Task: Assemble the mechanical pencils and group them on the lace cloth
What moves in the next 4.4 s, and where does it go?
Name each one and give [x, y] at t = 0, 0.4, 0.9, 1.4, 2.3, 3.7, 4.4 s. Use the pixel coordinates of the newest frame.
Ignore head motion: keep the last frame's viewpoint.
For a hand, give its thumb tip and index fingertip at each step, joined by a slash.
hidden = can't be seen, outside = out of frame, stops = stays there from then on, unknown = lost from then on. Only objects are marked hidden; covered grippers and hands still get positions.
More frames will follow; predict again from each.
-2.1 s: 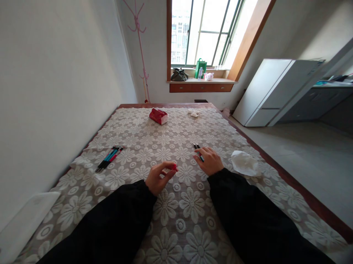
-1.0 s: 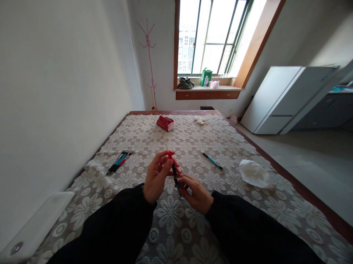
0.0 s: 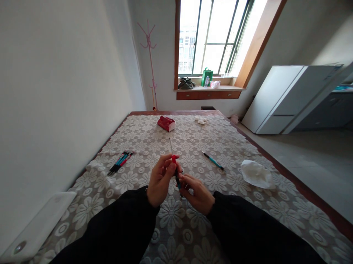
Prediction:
red mechanical pencil body: [174, 159] [180, 167] [180, 167] [183, 169] [182, 169] [181, 173] [181, 174]
teal mechanical pencil: [179, 183] [176, 193] [175, 194] [176, 194] [176, 193] [176, 195] [175, 197]
left hand: [175, 165]/[178, 158] [178, 171]/[184, 165] [179, 171]/[185, 171] [181, 173]/[186, 174] [181, 174]/[187, 175] [180, 177]/[186, 178] [180, 180]/[186, 180]
right hand: [181, 190]/[178, 188] [178, 194]/[175, 192] [188, 160]/[184, 148] [185, 157]/[183, 161] [184, 159]/[182, 163] [183, 161]/[181, 165] [186, 161]/[184, 164]

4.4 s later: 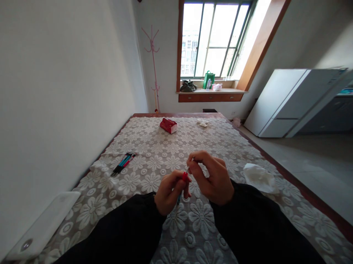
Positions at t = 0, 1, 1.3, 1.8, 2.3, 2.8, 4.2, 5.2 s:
red mechanical pencil body: [185, 177] [184, 172] [185, 176] [184, 172] [185, 172] [185, 172] [170, 156] [163, 152]
teal mechanical pencil: [179, 199] [179, 197] [180, 199] [180, 195] [180, 196] [179, 196] [173, 187] [171, 178]
left hand: [184, 183]/[190, 182] [183, 176]/[188, 177] [185, 179]/[190, 182] [184, 176]/[189, 178] [185, 178]/[189, 180] [185, 178]/[188, 178] [171, 161]/[177, 156] [163, 150]/[167, 144]
right hand: [190, 164]/[188, 167] [186, 165]/[185, 170] [186, 165]/[185, 169] [187, 164]/[186, 169] [186, 163]/[188, 169] [186, 163]/[188, 169] [184, 164]/[180, 162] [175, 184]/[176, 182]

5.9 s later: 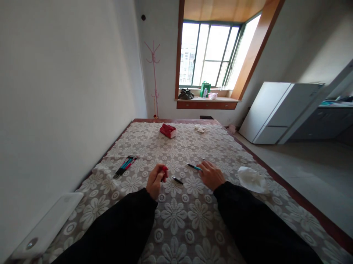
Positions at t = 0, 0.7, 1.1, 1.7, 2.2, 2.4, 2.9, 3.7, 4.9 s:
red mechanical pencil body: [165, 173] [166, 183] [167, 186] [167, 185] [167, 186] [167, 186] [171, 184] [169, 182] [176, 185]
black pencil grip with metal tip: [178, 180] [178, 180] [178, 180] [178, 180] [178, 180] [178, 180] [178, 180] [197, 166] [195, 173]
left hand: [165, 170]/[168, 170] [173, 179]/[175, 181] [174, 181]/[175, 183] [175, 181]/[175, 184] [175, 181]/[176, 183] [175, 181]/[176, 184] [176, 184]/[177, 184] [175, 181]/[175, 181] [182, 182]/[183, 183]
right hand: [200, 172]/[196, 169] [189, 172]/[188, 170] [186, 175]/[186, 174] [185, 176]/[185, 176] [185, 176]/[186, 175] [186, 174]/[187, 174] [181, 182]/[181, 180] [196, 168]/[195, 164] [195, 176]/[195, 173]

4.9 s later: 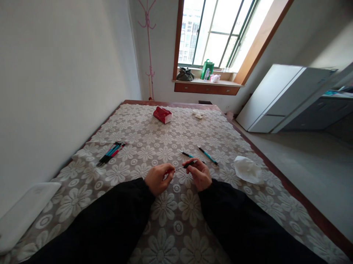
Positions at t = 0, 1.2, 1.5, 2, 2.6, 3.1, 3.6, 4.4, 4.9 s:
red mechanical pencil body: [167, 175] [170, 176] [170, 174] [171, 175] [172, 177] [176, 173] [178, 168] [178, 175] [176, 179]
black pencil grip with metal tip: [188, 164] [184, 174] [180, 172] [178, 175] [180, 174] [184, 169] [189, 165] [187, 173] [186, 176]
left hand: [173, 172]/[175, 173] [176, 178]/[176, 175] [176, 176]/[177, 175] [178, 178]/[177, 173] [177, 176]/[177, 174] [175, 173]/[173, 174] [175, 171]/[169, 175] [176, 178]/[165, 183] [178, 185]/[169, 190]
right hand: [188, 167]/[188, 163] [176, 177]/[182, 178] [179, 177]/[178, 170] [178, 175]/[183, 179] [179, 176]/[181, 176] [185, 169]/[183, 169] [190, 166]/[187, 164] [186, 177]/[185, 172] [186, 178]/[183, 175]

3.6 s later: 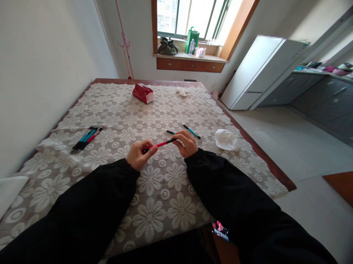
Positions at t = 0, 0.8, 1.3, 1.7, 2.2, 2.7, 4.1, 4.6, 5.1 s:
red mechanical pencil body: [161, 144] [162, 152] [160, 155] [159, 154] [162, 154] [162, 156] [159, 149] stops
black pencil grip with metal tip: [172, 141] [171, 149] [169, 152] [169, 150] [169, 151] [170, 153] [171, 147] stops
left hand: [158, 148]/[153, 153] [159, 154]/[149, 160] [162, 160]/[154, 166] [162, 160]/[151, 165] [161, 157]/[150, 165] [162, 160]/[151, 166] [152, 145]/[142, 158] [150, 145]/[140, 158] [148, 143]/[141, 159]
right hand: [172, 141]/[170, 140] [170, 152]/[169, 148] [169, 153]/[167, 151] [170, 152]/[166, 150] [167, 154]/[167, 151] [168, 155]/[168, 153] [169, 148]/[170, 146] stops

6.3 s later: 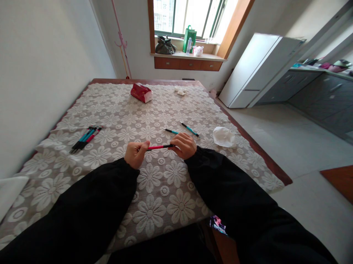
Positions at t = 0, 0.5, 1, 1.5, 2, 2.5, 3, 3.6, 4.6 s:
red mechanical pencil body: [157, 147] [157, 148] [158, 148] [158, 149] [157, 147] [158, 148] [159, 147] [168, 151] [179, 134]
black pencil grip with metal tip: [168, 146] [167, 148] [168, 146] [168, 148] [169, 146] [168, 146] [169, 146] [174, 140] [184, 124]
left hand: [148, 142]/[140, 156] [147, 142]/[138, 156] [148, 143]/[139, 155] [148, 143]/[137, 156] [149, 143]/[139, 156] [149, 143]/[139, 156] [151, 145]/[142, 156] [165, 166]/[165, 159] [161, 157]/[165, 157]
right hand: [168, 149]/[170, 146] [168, 150]/[171, 149] [168, 149]/[170, 148] [168, 150]/[172, 150] [167, 149]/[168, 147] [168, 149]/[170, 149] [169, 147]/[171, 148] [175, 138]/[171, 141] [177, 133]/[176, 135]

